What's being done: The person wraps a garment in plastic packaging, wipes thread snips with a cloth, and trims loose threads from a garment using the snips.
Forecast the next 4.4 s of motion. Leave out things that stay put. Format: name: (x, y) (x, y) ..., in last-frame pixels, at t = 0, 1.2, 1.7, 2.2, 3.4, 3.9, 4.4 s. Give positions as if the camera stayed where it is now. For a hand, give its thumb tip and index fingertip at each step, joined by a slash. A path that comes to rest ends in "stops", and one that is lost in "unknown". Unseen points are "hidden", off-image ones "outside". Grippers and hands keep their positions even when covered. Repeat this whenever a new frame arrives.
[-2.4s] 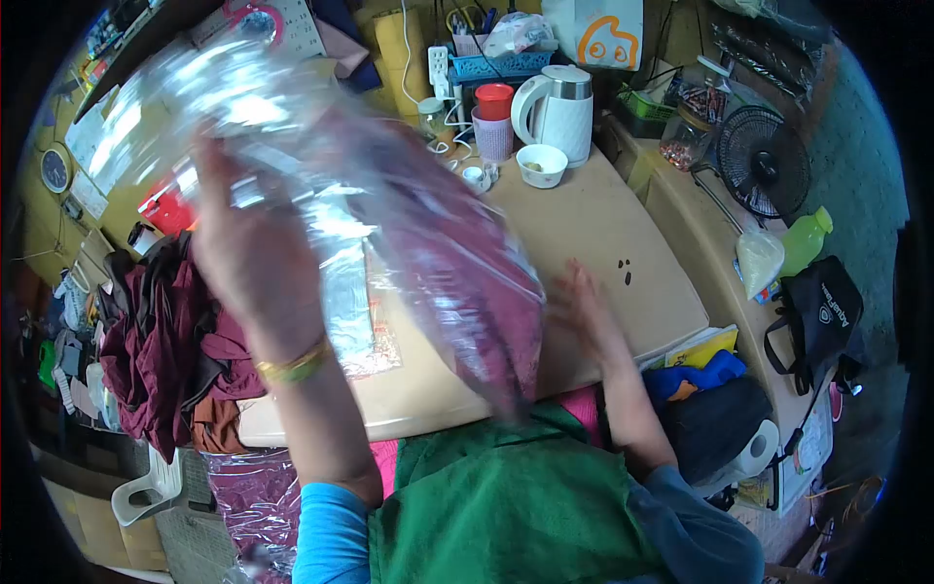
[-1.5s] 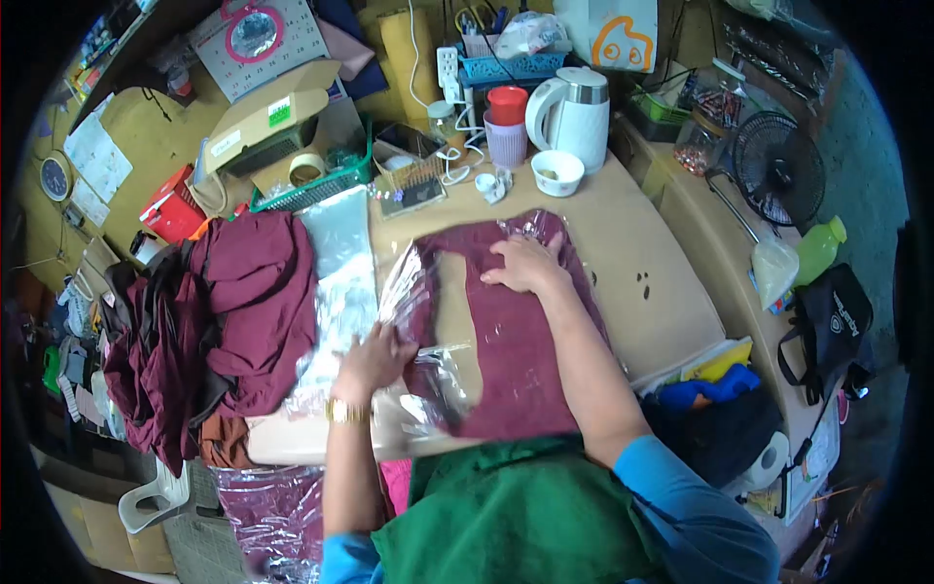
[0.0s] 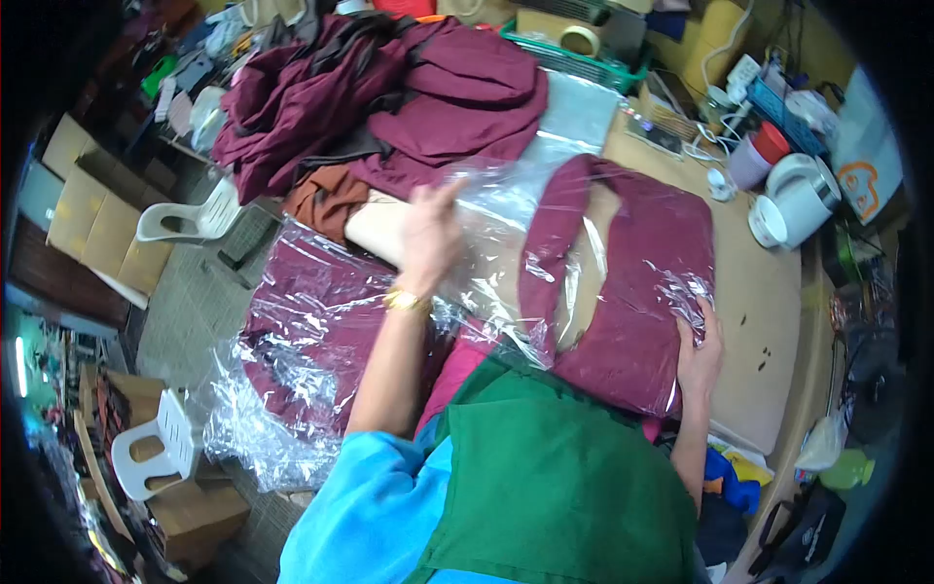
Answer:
maroon garment in clear plastic bag: (613, 285) (414, 199) (414, 199) (414, 199) (414, 199) hidden hidden
left hand: (447, 214)/(454, 177) (665, 102)/(666, 93) (640, 106)/(631, 102) (664, 94)/(657, 84) (639, 98)/(633, 97) (640, 89)/(636, 90) (643, 90)/(641, 86)
right hand: (678, 318)/(697, 295) (675, 254)/(675, 254) stops

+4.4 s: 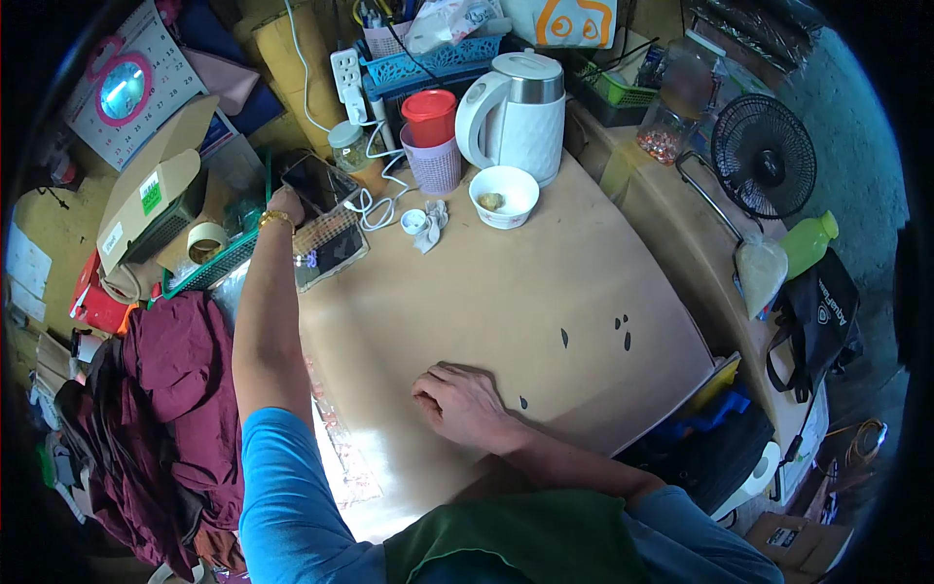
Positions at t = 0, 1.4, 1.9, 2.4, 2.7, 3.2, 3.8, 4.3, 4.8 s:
left hand: (293, 204)/(291, 198) (305, 199)/(309, 205) (304, 205)/(310, 203) (301, 202)/(304, 201) (305, 203)/(300, 206) (306, 205)/(301, 208) (288, 209)/(286, 213) (296, 219)/(294, 215) (301, 227)/(299, 220)

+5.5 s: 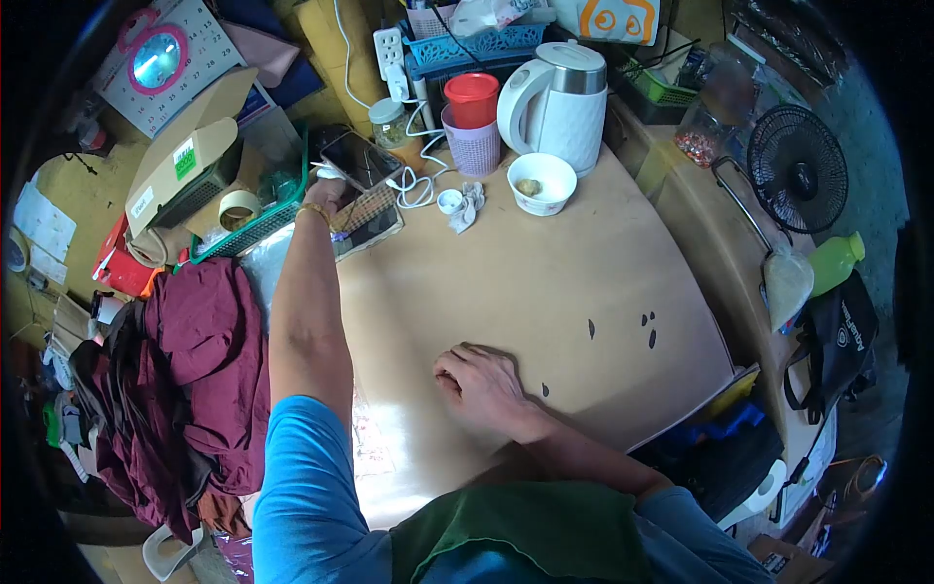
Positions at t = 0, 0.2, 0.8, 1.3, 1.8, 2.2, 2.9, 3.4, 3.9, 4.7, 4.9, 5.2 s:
black smartphone: (359, 161) (359, 161) (363, 160) (361, 159) (368, 165) (369, 164) (375, 171) stops
left hand: (349, 179)/(354, 182) (343, 169)/(349, 169) (327, 149)/(342, 160) (345, 156)/(356, 168) (342, 197)/(345, 190) (346, 191)/(346, 188) (356, 201)/(351, 199) (349, 204)/(343, 198) (351, 206)/(348, 201) (364, 196)/(368, 210) (371, 208)/(373, 218) (348, 217)/(339, 215)

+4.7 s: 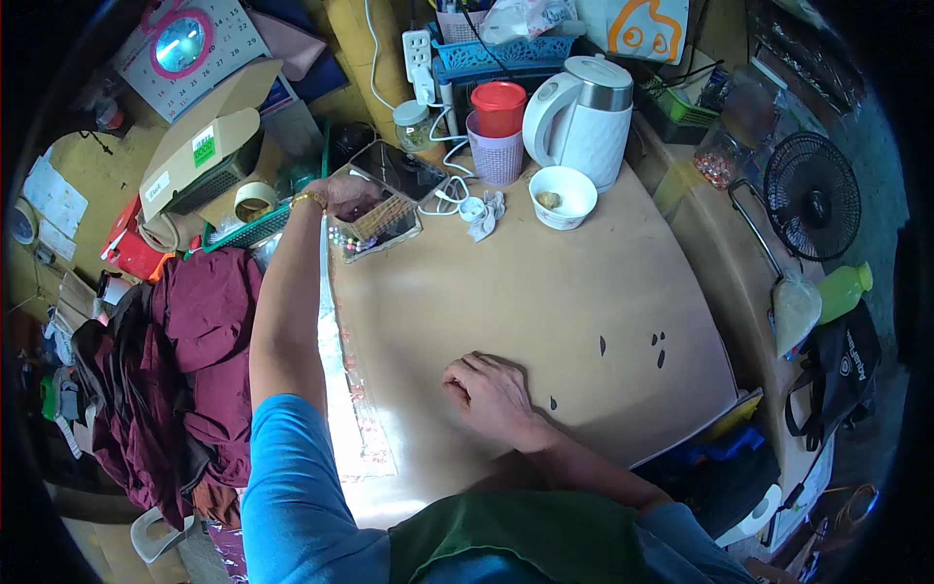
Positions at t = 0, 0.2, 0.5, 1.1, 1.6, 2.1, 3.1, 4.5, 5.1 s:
black thread snips: hidden hidden hidden hidden hidden hidden (420, 352) (438, 360) (437, 359)
left hand: (384, 197)/(387, 211) (390, 210)/(391, 220) (366, 217)/(356, 214) (344, 185)/(328, 166) (356, 207)/(358, 196) (364, 208)/(363, 204) (408, 364)/(368, 317) (405, 371)/(420, 360) (388, 361)/(409, 351)
right hand: (457, 384)/(455, 380) (455, 384)/(457, 380) (455, 384)/(456, 381) (454, 384)/(455, 380) (453, 383)/(455, 381) (453, 383)/(456, 381) (445, 369)/(447, 372) (492, 339)/(490, 346) (483, 351)/(480, 340)

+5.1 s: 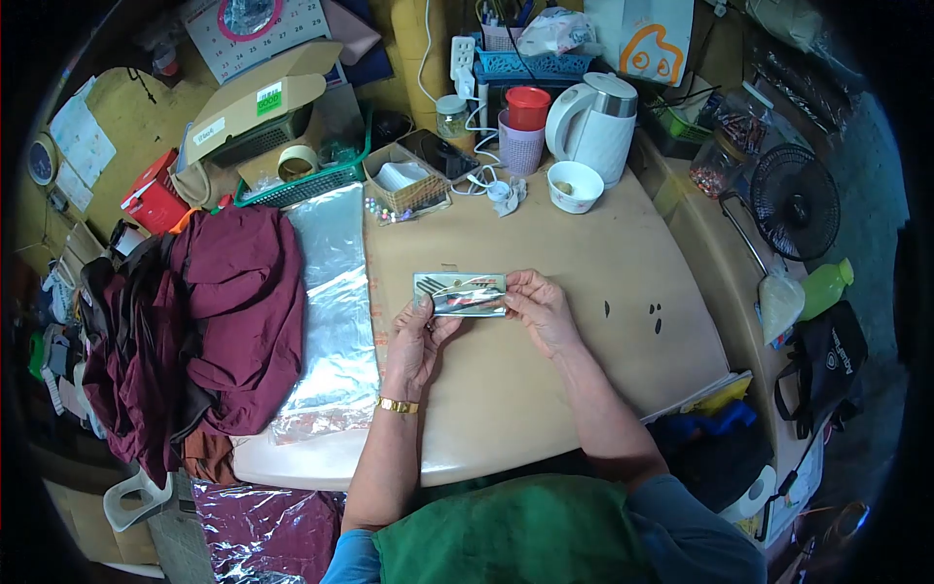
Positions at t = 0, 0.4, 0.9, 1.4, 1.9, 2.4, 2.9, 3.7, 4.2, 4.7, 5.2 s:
black thread snips: (467, 298) (465, 300) (461, 302) (496, 263) (482, 263) (527, 239) (534, 236) (461, 284) (463, 278) (467, 292) (447, 288)
small card-backed snips package: (460, 292) (460, 292) (454, 296) (374, 255) hidden hidden hidden hidden hidden hidden hidden
small white wiping cloth: (511, 197) (511, 197) (511, 197) (511, 197) (511, 197) (514, 195) (503, 239) (484, 295) (486, 307) (488, 318) (500, 311)
left hand: (423, 295)/(442, 290) (423, 296)/(441, 294) (424, 299)/(439, 300) (358, 266)/(365, 260) (379, 150)/(369, 154) (507, 219)/(510, 208) (496, 233)/(495, 236) (472, 299)/(477, 293) (467, 295)/(474, 300) (480, 302)/(484, 317) (443, 293)/(456, 302)
right hand: (508, 293)/(506, 284) (502, 298)/(512, 285) (495, 308)/(492, 291) (521, 279)/(525, 274) (509, 277)/(512, 274) (545, 263)/(548, 261) (549, 261)/(551, 261) (499, 295)/(503, 277) (490, 305)/(494, 302) (490, 302)/(494, 311) (519, 287)/(512, 294)

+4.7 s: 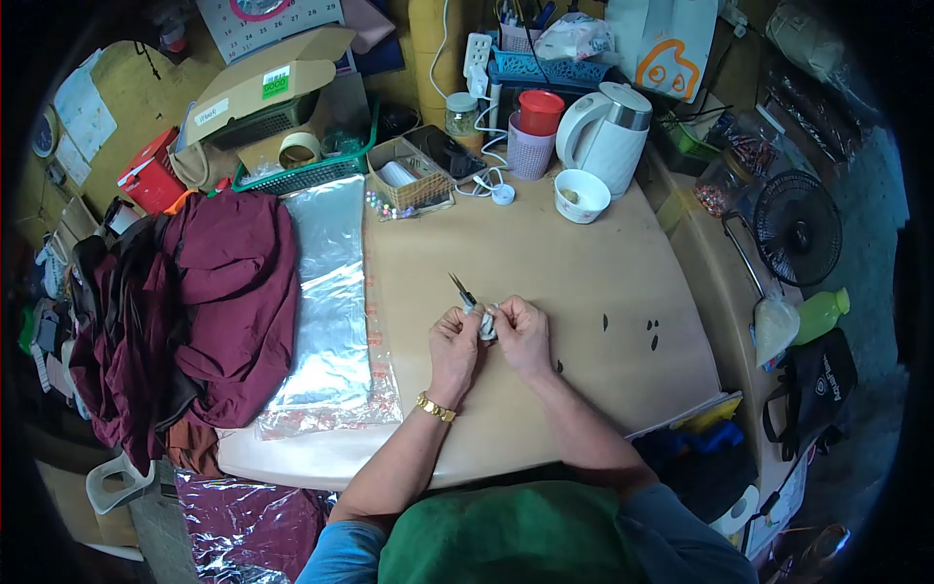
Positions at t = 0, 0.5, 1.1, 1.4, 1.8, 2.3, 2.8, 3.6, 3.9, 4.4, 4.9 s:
black thread snips: (467, 298) (447, 292) (499, 310) (517, 324) (518, 338) (516, 336) (506, 300) (486, 323) (492, 327) (498, 338) (512, 356)
small white wiping cloth: (486, 324) (499, 318) (487, 310) (524, 293) (533, 293) (519, 293) (505, 297) (531, 299) (512, 307) (503, 306) (519, 301)
left hand: (480, 309)/(483, 325) (443, 297)/(456, 307) (502, 331)/(508, 339) (510, 338)/(518, 350) (514, 346)/(514, 358) (517, 345)/(513, 357) (506, 342)/(497, 336) (476, 312)/(487, 325) (491, 322)/(494, 338) (494, 325)/(497, 340) (514, 339)/(513, 353)
right hand: (490, 308)/(493, 318) (520, 296)/(512, 302) (503, 308)/(509, 311) (542, 285)/(545, 289) (513, 305)/(513, 290) (524, 290)/(505, 282) (502, 297)/(490, 305) (526, 298)/(514, 291) (506, 316)/(498, 290) (520, 298)/(513, 301) (499, 311)/(489, 299)

